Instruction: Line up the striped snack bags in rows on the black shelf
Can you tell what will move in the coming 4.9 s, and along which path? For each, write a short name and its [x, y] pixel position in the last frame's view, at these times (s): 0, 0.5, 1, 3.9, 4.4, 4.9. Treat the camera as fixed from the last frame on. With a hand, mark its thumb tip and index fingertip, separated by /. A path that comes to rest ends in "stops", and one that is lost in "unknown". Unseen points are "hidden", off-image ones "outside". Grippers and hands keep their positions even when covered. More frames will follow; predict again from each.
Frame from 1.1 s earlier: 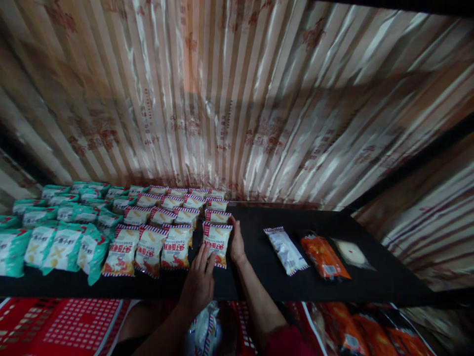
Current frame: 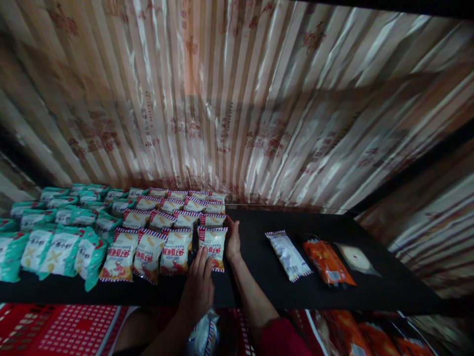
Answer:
right hand: [238, 222]/[225, 215] [233, 209]/[221, 205] [240, 227]/[229, 221] [231, 205]/[223, 202] unknown

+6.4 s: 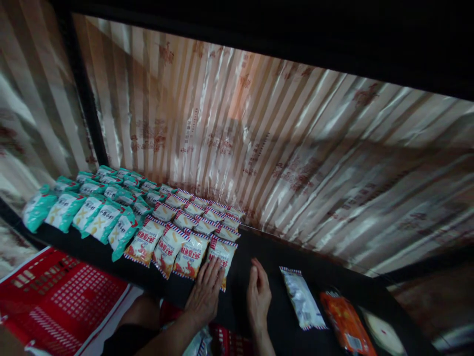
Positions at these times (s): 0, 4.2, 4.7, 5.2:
left hand: [212, 289]/[225, 268] outside unknown
right hand: [253, 267]/[251, 258] outside/[205, 349] outside/[217, 354] outside

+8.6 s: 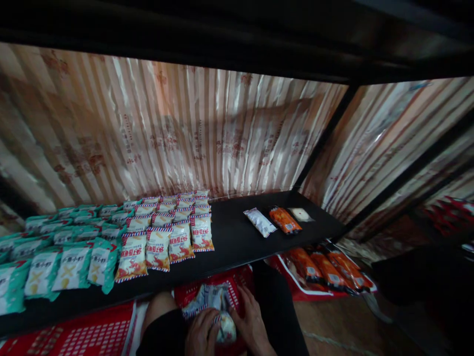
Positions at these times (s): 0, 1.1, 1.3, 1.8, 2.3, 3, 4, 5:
striped shrimp snack bag: [224, 327] [231, 318] [231, 317] [232, 308] [232, 301] [248, 287] [245, 262] [231, 222]
left hand: [217, 322]/[219, 312] [218, 299]/[216, 296] [219, 300]/[216, 295] [220, 290]/[216, 294] [220, 281]/[216, 280] [233, 262]/[232, 269] [242, 265]/[237, 270] [229, 231]/[224, 226]

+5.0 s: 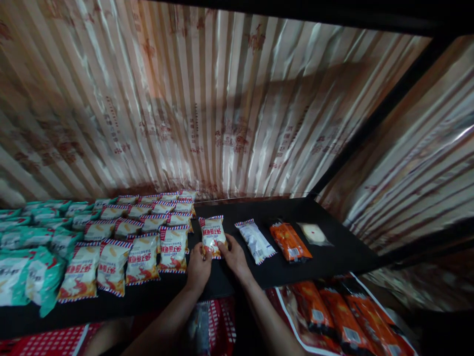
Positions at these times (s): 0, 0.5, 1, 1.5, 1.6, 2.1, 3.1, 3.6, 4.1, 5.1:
striped shrimp snack bag: [213, 236] [213, 210] [209, 206] [205, 202] [205, 202] [206, 199] [208, 204] stops
striped shrimp snack bag: [256, 240] [256, 240] [256, 240] [256, 240] [256, 240] [256, 240] [256, 240] [256, 240] [255, 240] [229, 265]
left hand: [208, 249]/[204, 241] [209, 233]/[208, 219] [208, 228]/[207, 216] [206, 222]/[205, 213] [206, 222]/[204, 213] [211, 227]/[211, 215] [214, 229]/[207, 216] [208, 229]/[209, 216] [212, 231]/[215, 222] [211, 291]/[222, 269]
right hand: [219, 241]/[221, 234] [219, 215]/[223, 210] [217, 212]/[218, 205] [212, 209]/[213, 203] [212, 209]/[212, 204] [202, 198]/[200, 193] [187, 197]/[185, 194] [222, 205]/[222, 200] [258, 260]/[258, 250] [240, 291]/[238, 272]

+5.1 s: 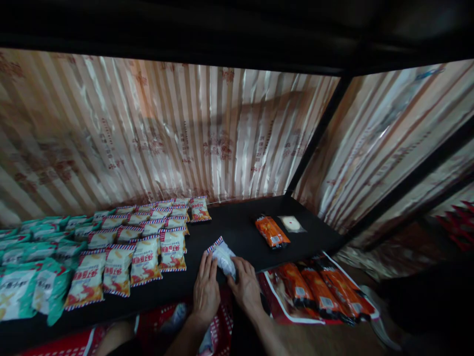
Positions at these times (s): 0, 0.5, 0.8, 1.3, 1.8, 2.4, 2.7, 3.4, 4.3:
striped shrimp snack bag: [223, 257] [215, 285] [210, 300] [205, 333] [210, 338] [208, 346] [212, 344] [215, 332] [205, 329]
left hand: [208, 278]/[217, 259] [198, 295]/[207, 277] [195, 306]/[204, 290] [189, 325]/[202, 315] [196, 335]/[209, 307] [205, 333]/[202, 324] [206, 329]/[203, 325] [202, 311]/[204, 297] [198, 309]/[200, 304]
right hand: [233, 276]/[230, 260] [229, 308]/[221, 283] [221, 325]/[216, 297] outside/[203, 323] unknown

